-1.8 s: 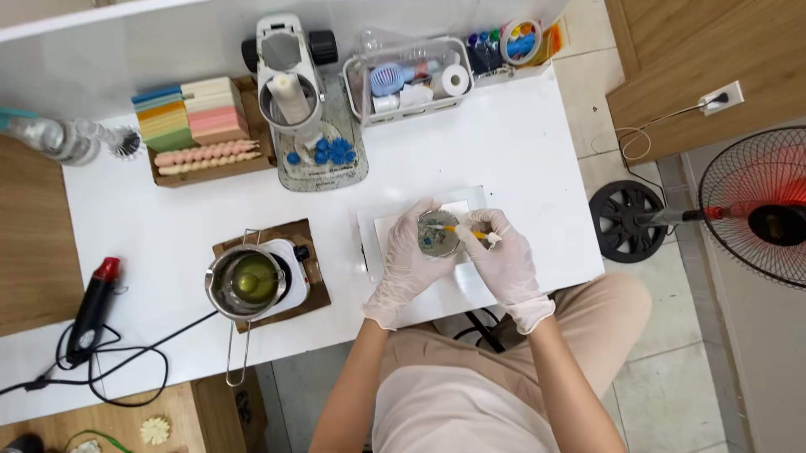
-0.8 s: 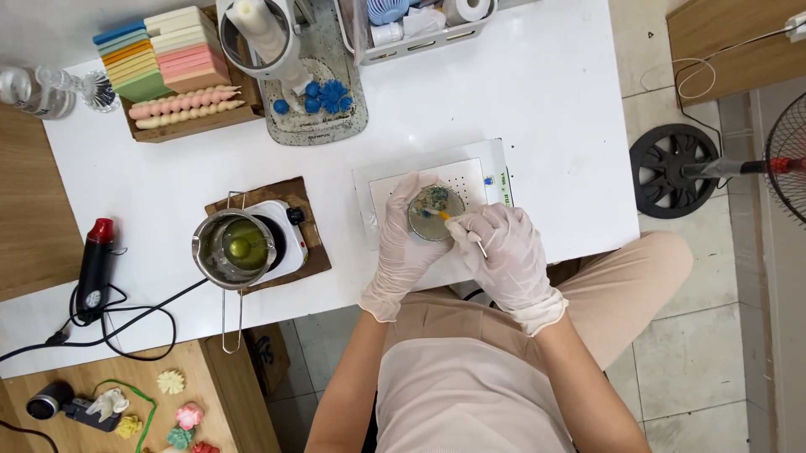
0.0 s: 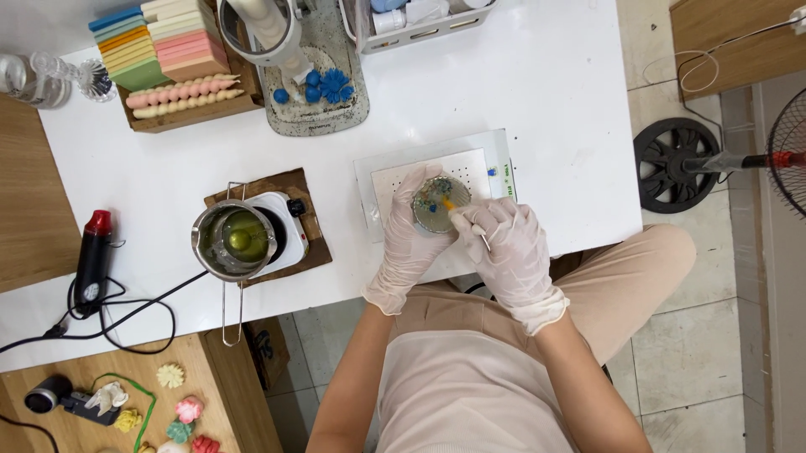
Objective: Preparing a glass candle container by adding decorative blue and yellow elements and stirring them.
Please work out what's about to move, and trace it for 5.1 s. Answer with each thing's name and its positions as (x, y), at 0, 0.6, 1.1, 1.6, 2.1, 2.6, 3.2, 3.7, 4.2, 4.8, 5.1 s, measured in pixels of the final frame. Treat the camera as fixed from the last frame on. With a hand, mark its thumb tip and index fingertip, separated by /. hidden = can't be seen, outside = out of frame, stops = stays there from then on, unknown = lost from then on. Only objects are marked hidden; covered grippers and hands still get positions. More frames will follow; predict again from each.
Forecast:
left hand: (466, 223)/(423, 170) (459, 225)/(409, 170) (459, 239)/(441, 173) (460, 226)/(437, 167) (462, 224)/(438, 164) (460, 221)/(435, 163) (465, 222)/(432, 162) (427, 233)/(417, 201) (421, 217)/(409, 210) (420, 230)/(414, 205) (421, 232)/(415, 205)
right hand: (459, 225)/(459, 216) (452, 224)/(462, 220) (455, 199)/(472, 201) (461, 194)/(473, 198) (456, 193)/(474, 202) (455, 197)/(469, 202) (455, 199)/(472, 203) (452, 205)/(470, 207) (465, 200)/(477, 206) (476, 198)/(487, 207) (484, 192)/(492, 205)

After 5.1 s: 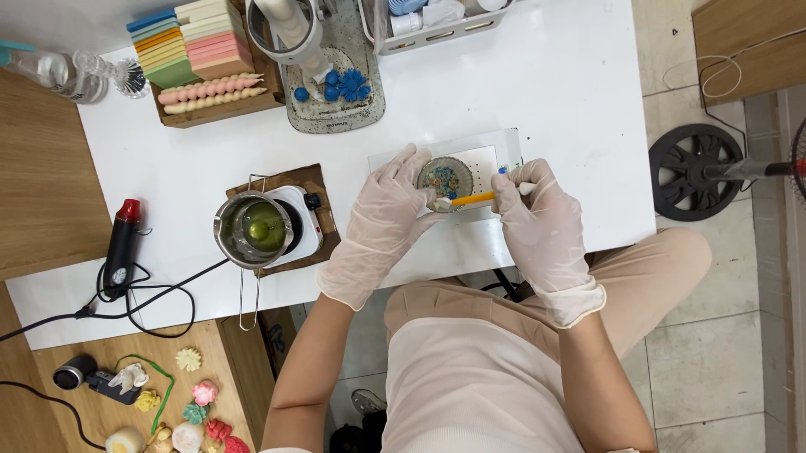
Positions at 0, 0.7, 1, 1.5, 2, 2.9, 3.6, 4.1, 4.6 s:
yellow sculpting tool with white tips: (485, 196) (502, 202) (509, 212) (512, 200) (529, 210) (508, 232) (490, 232) (516, 213) (507, 214)
small pale wax piece: (440, 204) (444, 201) (433, 197) (431, 186) (440, 186) (453, 192) stops
left hand: (435, 221)/(429, 195) (439, 208)/(438, 186) (436, 197)/(435, 186) (444, 198)/(444, 177) (428, 184)/(444, 174) (443, 200)/(441, 180) (444, 201)/(443, 183) (436, 198)/(436, 178) (433, 188)/(436, 180)
right hand: (496, 178)/(505, 193) (522, 190)/(530, 193) (517, 202)/(538, 200) (527, 201)/(517, 195) (528, 201)/(535, 176) (461, 208)/(472, 192) (458, 200)/(470, 191) (474, 193)/(482, 178) (476, 191)/(481, 177)

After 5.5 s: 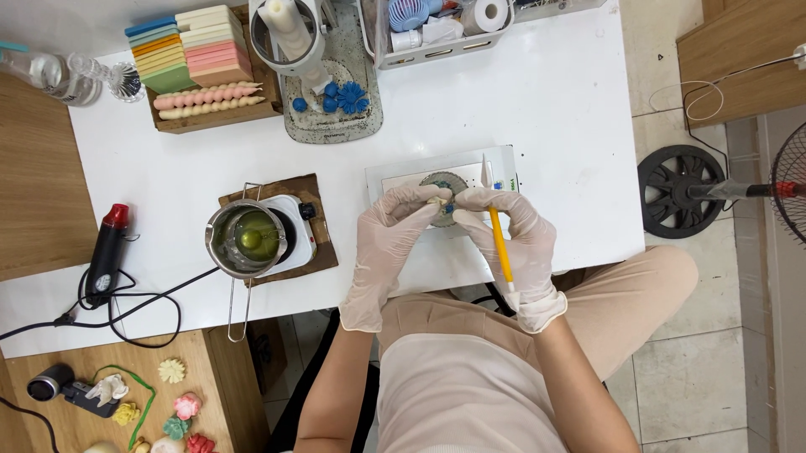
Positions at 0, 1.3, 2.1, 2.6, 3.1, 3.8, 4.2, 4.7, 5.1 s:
yellow sculpting tool with white tips: (499, 235) (504, 238) (501, 238) (504, 242) (502, 243) (503, 243) (504, 242) (516, 242) (502, 242)
right hand: (459, 219)/(471, 202) (470, 216)/(466, 212) (466, 216)/(462, 210) (468, 220)/(467, 215) (469, 223)/(466, 217) (469, 222)/(467, 219) (467, 219)/(463, 212) (480, 215)/(479, 215) (466, 219)/(465, 214)

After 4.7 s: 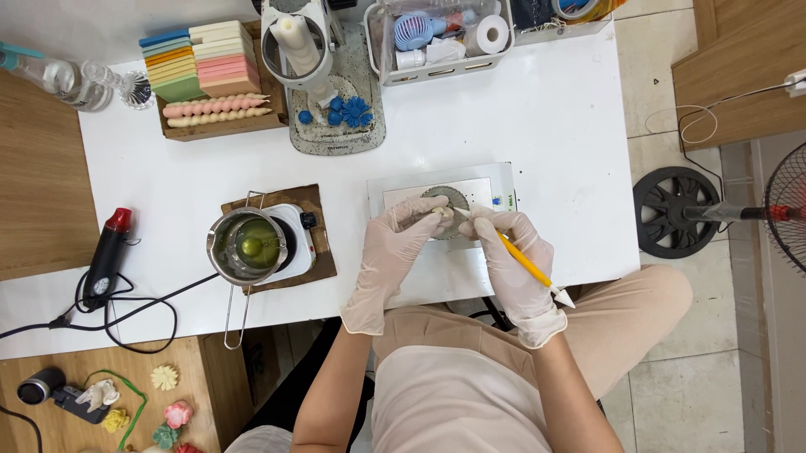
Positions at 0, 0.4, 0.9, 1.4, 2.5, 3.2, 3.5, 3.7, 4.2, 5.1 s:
ribbed glass candle container: (445, 209) (445, 209) (445, 209) (445, 209) (445, 209) (445, 209) (445, 209) (445, 209) (446, 193) (451, 195)
yellow sculpting tool with white tips: (515, 253) (501, 253) (501, 253) (500, 256) (505, 213) (515, 211) (514, 198) (511, 201) (518, 201) (528, 208)
left hand: (438, 216)/(442, 202) (437, 216)/(440, 200) (440, 218)/(443, 202) (434, 216)/(440, 202) (208, 253)/(206, 243) (241, 236)/(240, 233) (297, 247)/(296, 240) (423, 265)/(370, 200) (472, 211)/(427, 146) (468, 215)/(437, 158)
right hand: (481, 226)/(479, 226) (467, 229)/(466, 224) (467, 229)/(465, 222) (465, 230)/(463, 221) (460, 197)/(456, 204) (469, 196)/(465, 205) (473, 185)/(462, 200) (474, 189)/(460, 200) (476, 192)/(472, 193) (480, 203)/(486, 214)

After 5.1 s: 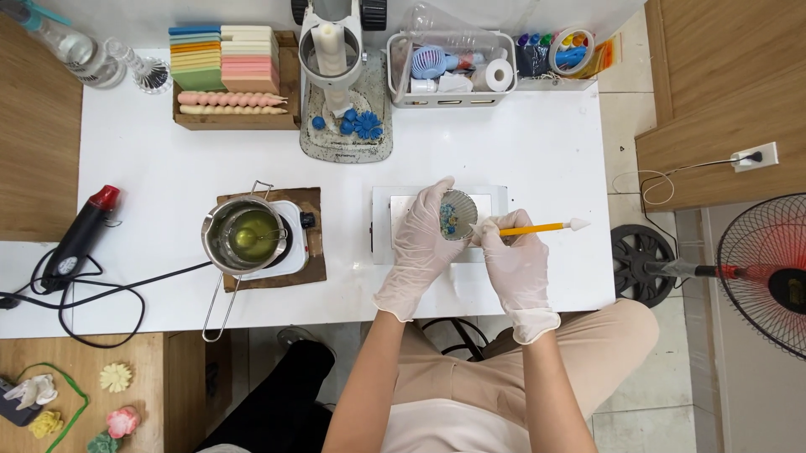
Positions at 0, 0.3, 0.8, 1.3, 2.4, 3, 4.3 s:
ribbed glass candle container: (456, 215) (455, 216) (456, 213) (447, 221) (443, 243) (444, 240) (462, 232)
yellow sculpting tool with white tips: (529, 229) (550, 242) (514, 278) (590, 288) (485, 258) (471, 235) (479, 233)
left hand: (471, 235)/(448, 180) (472, 236)/(448, 178) (471, 239)/(450, 182) (468, 238)/(446, 182) (441, 271)/(455, 195) (446, 287)/(449, 188) (466, 273)/(448, 198)
right hand: (486, 222)/(490, 233) (503, 228)/(505, 230) (493, 262)/(490, 250) (557, 262)/(556, 260) (473, 247)/(475, 250) (470, 246)/(477, 240) (481, 226)/(486, 234)

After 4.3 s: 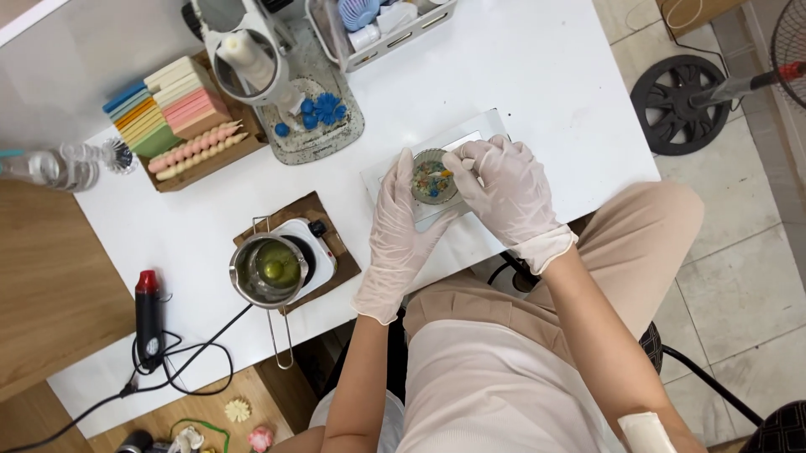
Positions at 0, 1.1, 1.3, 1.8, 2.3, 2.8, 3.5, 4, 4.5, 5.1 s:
yellow sculpting tool with white tips: (452, 171) (449, 183) (449, 183) (450, 183) (448, 184) (450, 187) (451, 188) (461, 190) (475, 189) (496, 181)
left hand: (459, 215)/(404, 149) (421, 193)/(419, 144) (418, 195)/(419, 147) (417, 192)/(416, 140) (420, 194)/(417, 139) (422, 194)/(419, 139) (419, 194)/(415, 139) (421, 205)/(425, 154) (421, 225)/(425, 201) (422, 224)/(433, 199)
right hand: (450, 163)/(460, 168) (446, 183)/(452, 179) (444, 182)/(451, 176) (445, 185)/(451, 183) (444, 185)/(445, 168) (445, 188)/(453, 181) (449, 190)/(453, 182) (484, 201)/(451, 176) (493, 190)/(475, 176) (511, 171)/(503, 174)

